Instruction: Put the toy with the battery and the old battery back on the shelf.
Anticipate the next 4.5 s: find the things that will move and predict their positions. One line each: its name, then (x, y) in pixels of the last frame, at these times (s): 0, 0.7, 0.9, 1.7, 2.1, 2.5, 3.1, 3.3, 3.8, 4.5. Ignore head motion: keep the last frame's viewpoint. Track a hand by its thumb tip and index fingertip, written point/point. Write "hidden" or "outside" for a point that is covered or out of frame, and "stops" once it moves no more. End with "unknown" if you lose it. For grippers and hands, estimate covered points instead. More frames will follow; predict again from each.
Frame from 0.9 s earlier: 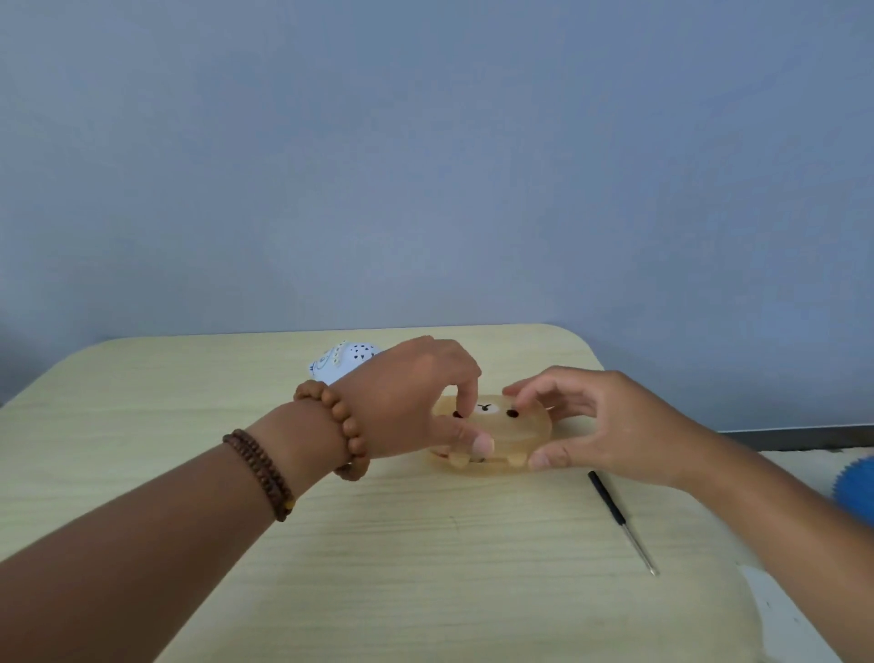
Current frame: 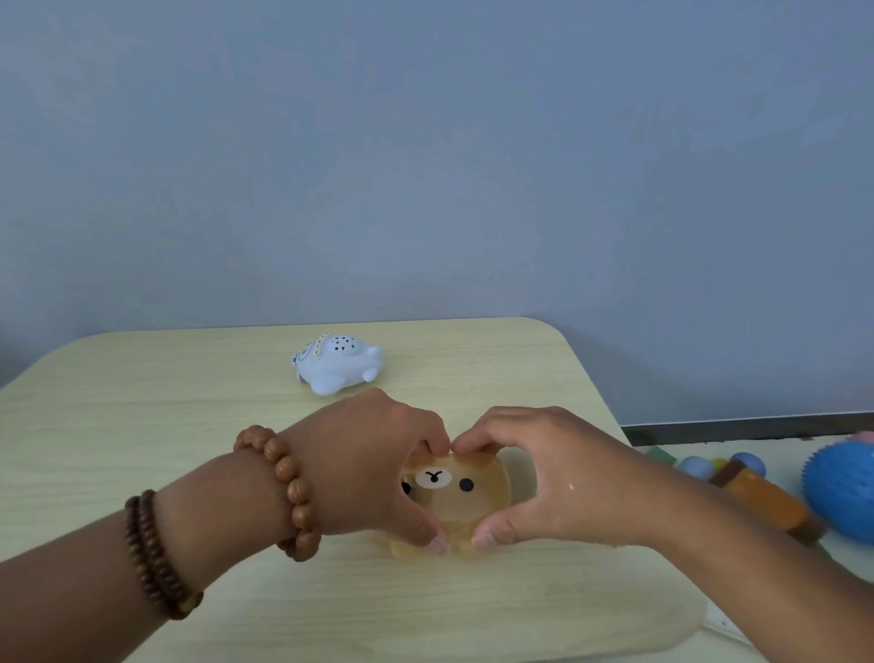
translucent yellow bear-face case: (444, 500) (437, 499) (419, 497) (398, 480) (196, 108) hidden hidden hidden hidden hidden
small black-handled screwdriver: hidden (582, 495) (572, 492) (542, 466) (373, 69) hidden hidden hidden hidden hidden
left hand: (451, 542)/(451, 450) (407, 562)/(394, 494) (391, 558)/(386, 492) (372, 533)/(368, 478) (142, 151)/(201, 113) unknown
right hand: (469, 540)/(450, 444) (586, 504)/(594, 518) (531, 485)/(539, 474) (532, 452)/(553, 472) (380, 85)/(386, 77) unknown

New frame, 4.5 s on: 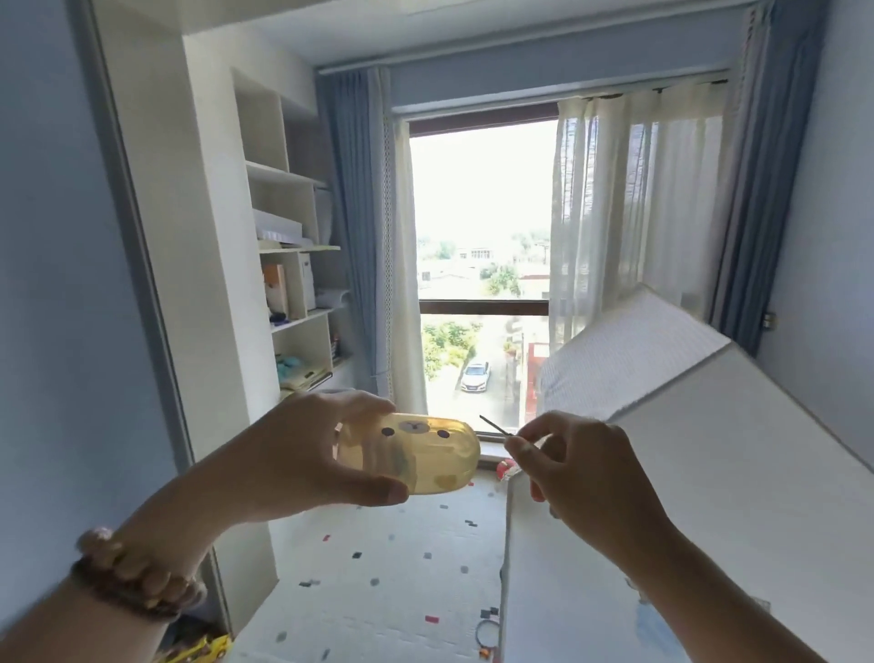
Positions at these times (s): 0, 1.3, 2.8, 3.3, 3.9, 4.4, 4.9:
translucent yellow bear-face case: (410, 452) (375, 312) (357, 291) (325, 294) (317, 305) (315, 306) (322, 298)
small black-handled screwdriver: (511, 436) (417, 318) (380, 290) (336, 295) (321, 308) (322, 306) (328, 299)
left hand: (404, 500)/(406, 413) (370, 319)/(374, 303) (360, 293)/(354, 287) (331, 299)/(323, 293) (320, 309)/(315, 305) (319, 308)/(307, 303) (319, 297)/(312, 290)
right hand: (509, 437)/(513, 446) (414, 317)/(416, 321) (379, 290)/(379, 292) (332, 293)/(332, 295) (321, 305)/(321, 309) (321, 303)/(321, 306) (327, 296)/(326, 297)

